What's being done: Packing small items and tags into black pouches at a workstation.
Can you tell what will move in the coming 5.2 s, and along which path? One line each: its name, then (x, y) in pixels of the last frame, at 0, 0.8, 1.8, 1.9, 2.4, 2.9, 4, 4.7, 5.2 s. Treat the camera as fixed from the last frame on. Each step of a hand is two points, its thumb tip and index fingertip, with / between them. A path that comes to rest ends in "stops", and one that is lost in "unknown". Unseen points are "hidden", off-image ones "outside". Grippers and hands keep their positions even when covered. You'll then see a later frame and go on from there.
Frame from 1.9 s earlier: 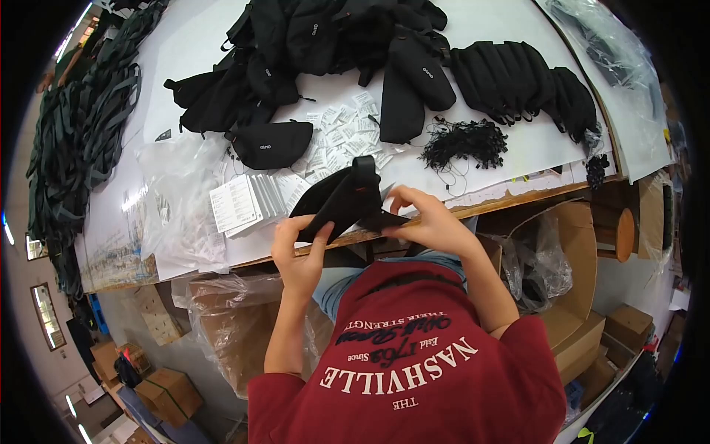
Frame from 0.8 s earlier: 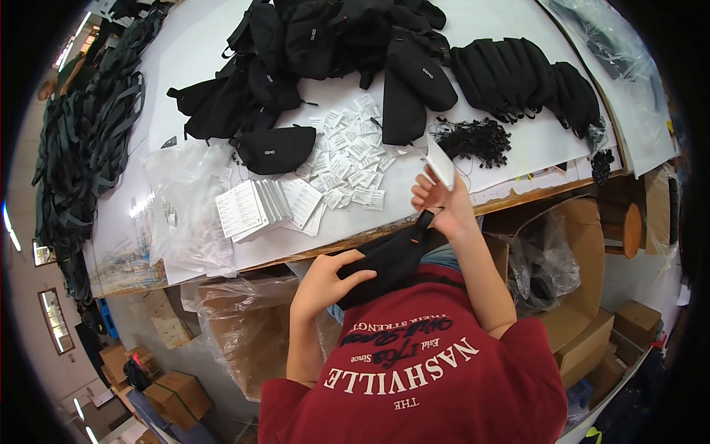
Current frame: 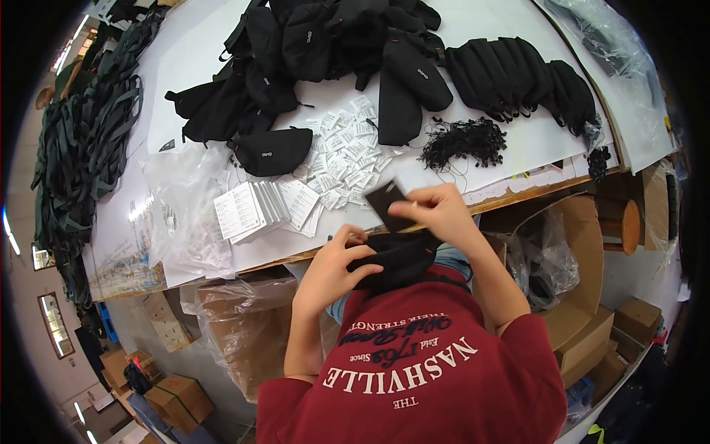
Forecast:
black zip pouch: (394, 258) (376, 252) (333, 220) (330, 221) (332, 222) (345, 215) (372, 223) (323, 205) (344, 195)
small white desiccant packet: hidden (330, 182) (326, 219) (335, 224) hidden hidden hidden hidden hidden
left hand: (378, 270)/(370, 256) (334, 184)/(324, 173) (331, 248)/(351, 201) (328, 248)/(349, 203) (328, 242)/(339, 206) (328, 220)/(343, 200) (377, 222)/(373, 200) (302, 189)/(321, 191) (313, 192)/(327, 179)
right hand: (395, 208)/(414, 221) (391, 261)/(402, 250) (373, 247)/(369, 236) (372, 249)/(369, 238) (366, 239)/(363, 221) (400, 201)/(390, 196) (387, 173)/(394, 165) (375, 257)/(380, 248) (379, 237)/(350, 217)

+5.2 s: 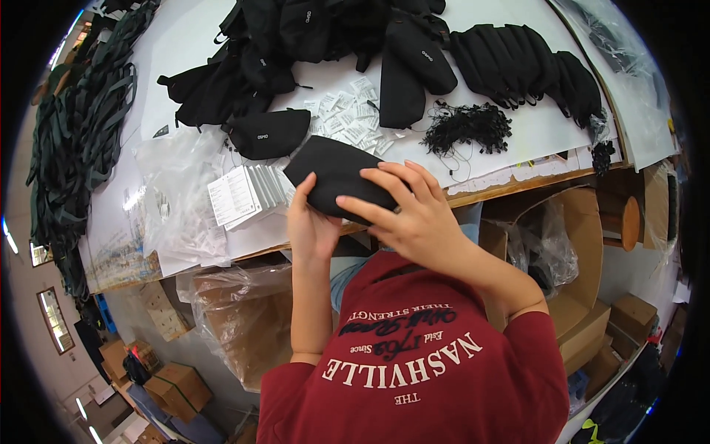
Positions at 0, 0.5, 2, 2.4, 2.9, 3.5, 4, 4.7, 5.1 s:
black zip pouch: (342, 180) (366, 204) (375, 169) (378, 175) (360, 194) (374, 194) (390, 223) (427, 216) (545, 113)
left hand: (308, 176)/(324, 163) (315, 209)/(296, 181) (378, 214)/(373, 208) (389, 215)/(373, 192) (363, 203)/(356, 200) (383, 208)/(372, 196) (354, 249)/(354, 219) (381, 242)/(378, 205) (473, 140)/(476, 132)
right hand: (379, 224)/(348, 203) (405, 211)/(406, 175) (391, 191)/(390, 191) (398, 188)/(392, 201) (380, 218)/(386, 194) (390, 211)/(380, 179) (439, 227)/(444, 209) (469, 221)/(454, 193) (554, 152)/(562, 139)

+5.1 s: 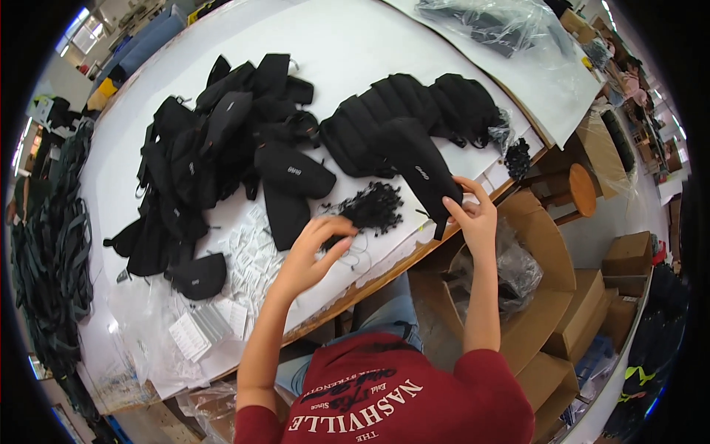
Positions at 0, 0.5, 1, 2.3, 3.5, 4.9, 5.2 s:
black zip pouch: (422, 172) (486, 149) (411, 99) (426, 100) hidden hidden hidden
left hand: (349, 242)/(352, 231) (433, 118)/(433, 106) (398, 128)/(403, 111) (398, 134)/(409, 115) (398, 135)/(407, 116) (378, 155)/(361, 130) (399, 187)/(404, 165)
right hand: (445, 204)/(453, 184) (491, 180)/(504, 173) (410, 115)/(421, 105) (455, 142)/(455, 125) (468, 116)/(483, 98) (453, 128)/(463, 98) (436, 171)/(463, 146)

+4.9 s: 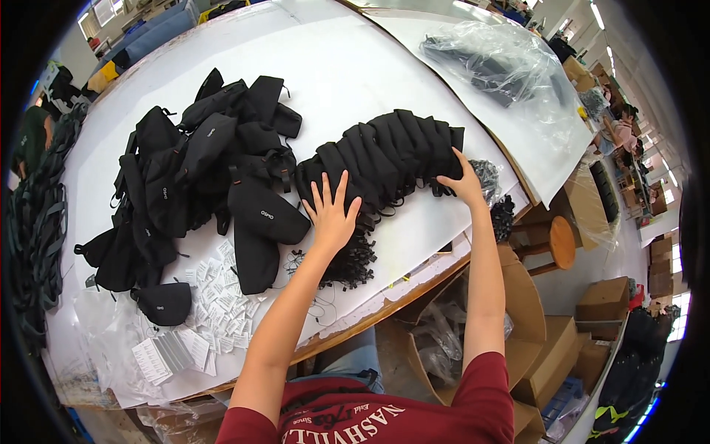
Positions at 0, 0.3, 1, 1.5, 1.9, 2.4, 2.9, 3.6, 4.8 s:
black and white hang tag: hidden hidden (151, 358) (151, 358) (151, 358) (151, 358) (149, 343) (138, 357) (263, 382)
thin black tag string: hidden hidden hidden (329, 306) (330, 280) (342, 295) (347, 304) (331, 311) (278, 381)
left hand: (359, 202)/(345, 174) (375, 247)/(384, 225) (298, 406)/(303, 402) (292, 417)/(299, 409) unknown
right hand: (439, 179)/(454, 149) (416, 224)/(447, 201) (395, 251)/(400, 244) (333, 316)/(341, 308) (331, 282)/(338, 274) (330, 299)/(336, 295) (357, 299)/(356, 300) (335, 309)/(333, 298) (294, 392)/(278, 376)

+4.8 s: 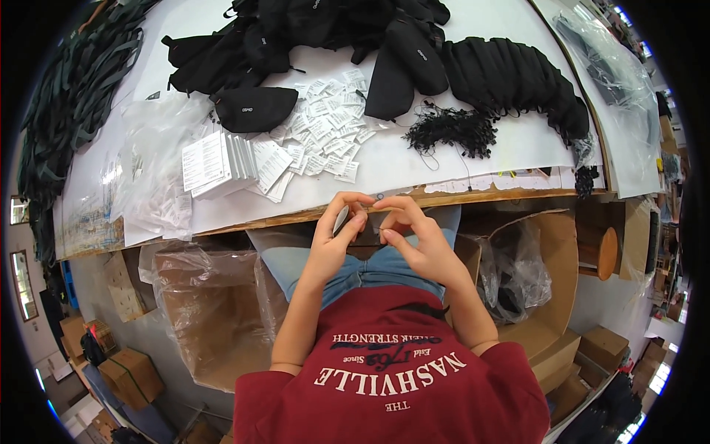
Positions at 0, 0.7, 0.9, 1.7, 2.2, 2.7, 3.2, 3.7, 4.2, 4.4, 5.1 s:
black zip pouch: (255, 109) (255, 109) (255, 109) (255, 109) (255, 109) (255, 109) (252, 107) (270, 71) (333, 133) (327, 135) (318, 127)
black and white hang tag: (342, 220) (350, 228) (356, 222) (366, 238) (374, 246) (364, 231) (359, 188) (381, 181) (386, 190) (374, 194) (342, 191)
thin black tag string: (375, 213) (379, 225) (377, 221) (386, 228) (378, 233) (371, 218) (369, 172) (392, 172) (393, 179) (379, 176) (328, 188)
left hand: (363, 215)/(369, 201) (364, 230)/(356, 215) (371, 227)/(369, 215) (377, 237)/(377, 229) (374, 233)/(374, 234) (363, 205)/(363, 211) (291, 121)/(275, 102) (263, 69)/(261, 71) (344, 186)/(360, 178) (346, 204)/(359, 189) (318, 194)/(316, 190)
right hand: (385, 235)/(379, 206) (386, 228)/(387, 227) (383, 228)/(388, 226) (392, 227)/(394, 222) (384, 238)/(388, 231) (374, 223)/(375, 219) (370, 185)/(364, 189) (392, 179)/(385, 185) (394, 187)/(394, 190) (380, 183)/(383, 186) (337, 193)/(339, 184)

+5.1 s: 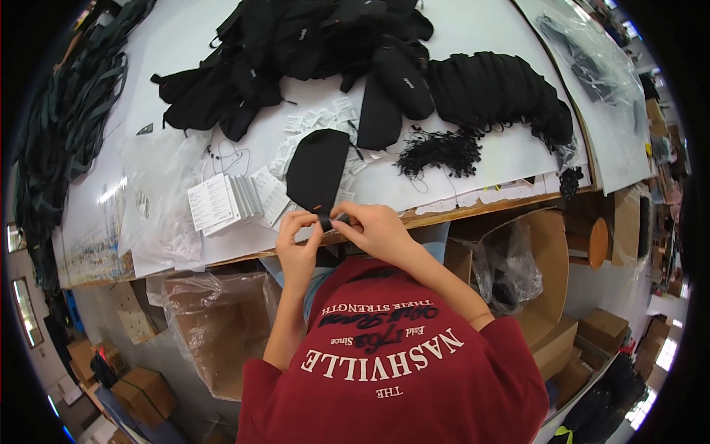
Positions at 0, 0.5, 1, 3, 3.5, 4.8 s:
black zip pouch: (317, 171) (321, 172) (321, 172) (344, 214) (342, 221) (317, 221)
black and white hang tag: (342, 220) (348, 219) (356, 208) hidden hidden (439, 238)
thin black tag string: (330, 220) (312, 211) (341, 226) hidden hidden (392, 217)
left hand: (320, 225)/(318, 221) (293, 214)/(297, 211) (330, 228)/(330, 227) (331, 225)/(338, 212) (327, 236)/(334, 223) (300, 245)/(293, 240)
right hand: (338, 225)/(339, 216) (365, 213)/(362, 204) (374, 214)/(365, 209) (361, 222)/(372, 218) (370, 232)/(379, 226) (440, 239)/(443, 235)

